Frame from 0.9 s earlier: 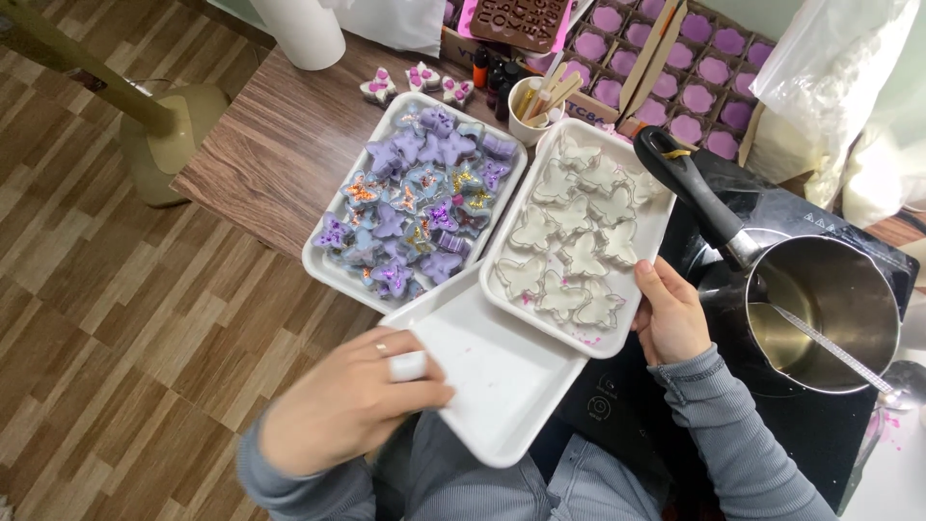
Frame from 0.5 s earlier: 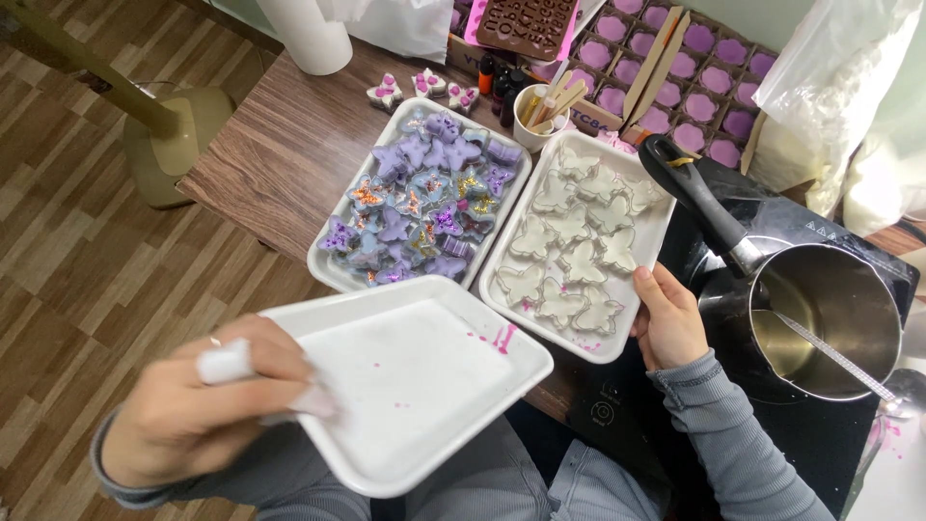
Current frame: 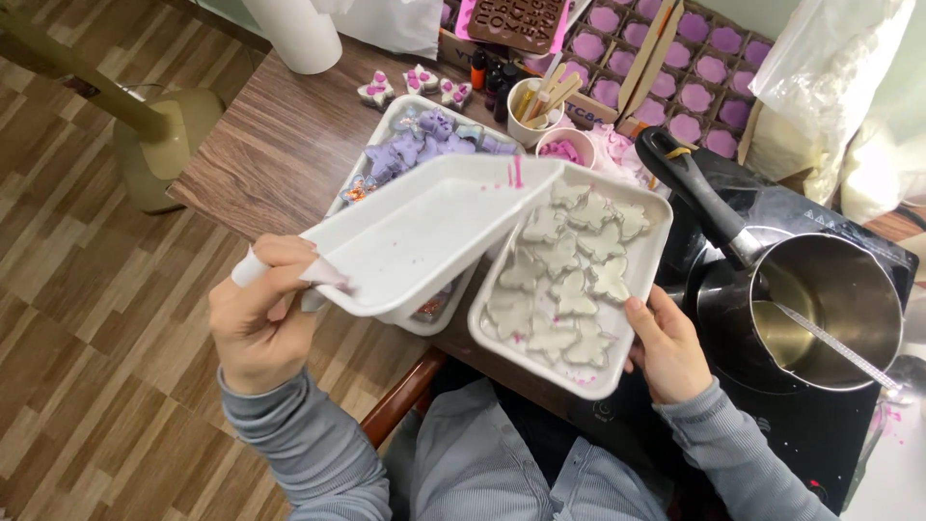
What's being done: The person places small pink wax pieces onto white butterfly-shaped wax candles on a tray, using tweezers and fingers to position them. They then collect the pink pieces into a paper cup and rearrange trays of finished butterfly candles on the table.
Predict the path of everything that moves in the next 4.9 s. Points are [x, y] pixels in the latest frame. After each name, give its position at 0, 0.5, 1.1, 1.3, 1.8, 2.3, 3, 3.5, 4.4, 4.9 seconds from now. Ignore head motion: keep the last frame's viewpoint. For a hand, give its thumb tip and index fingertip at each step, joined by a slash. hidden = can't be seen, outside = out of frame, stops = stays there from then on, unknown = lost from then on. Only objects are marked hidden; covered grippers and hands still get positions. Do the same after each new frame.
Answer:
empty white tray with pink wax stains: [431, 232] [445, 197] [477, 201] [483, 200] [490, 202] [486, 199] [476, 207] [386, 184] [251, 185] [263, 176]
tray of white butterfly candles: [570, 279] [547, 296] [543, 278] [543, 278] [541, 276] [537, 273] [532, 281] stops
left hand: [328, 292]/[329, 268] [380, 255]/[382, 240] [415, 258]/[422, 240] [421, 258]/[431, 240] [430, 262]/[449, 239] [429, 266]/[450, 239] [442, 272]/[456, 254] [340, 277]/[351, 257] [225, 251]/[230, 234] [239, 245]/[242, 230]
right hand: [633, 298]/[613, 285] [601, 314]/[596, 302] [584, 298]/[592, 286] [583, 299]/[594, 285] [574, 295]/[580, 273] [564, 290]/[603, 258] [541, 225]/[526, 217] [448, 227]/[447, 204] [331, 219]/[333, 201] [368, 232]/[365, 218]

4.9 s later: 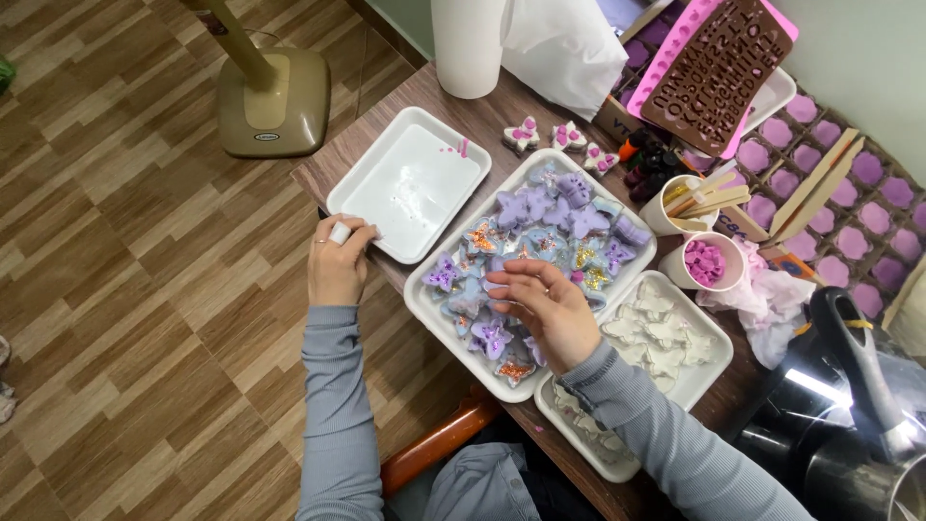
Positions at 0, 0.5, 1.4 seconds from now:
empty white tray with pink wax stains: [409, 184] [424, 190] [455, 184]
left hand: [363, 243]/[373, 231] [381, 242]/[397, 221] [558, 343]/[569, 295]
right hand: [514, 286]/[508, 267] [561, 301]/[552, 284] [632, 344]/[623, 325]

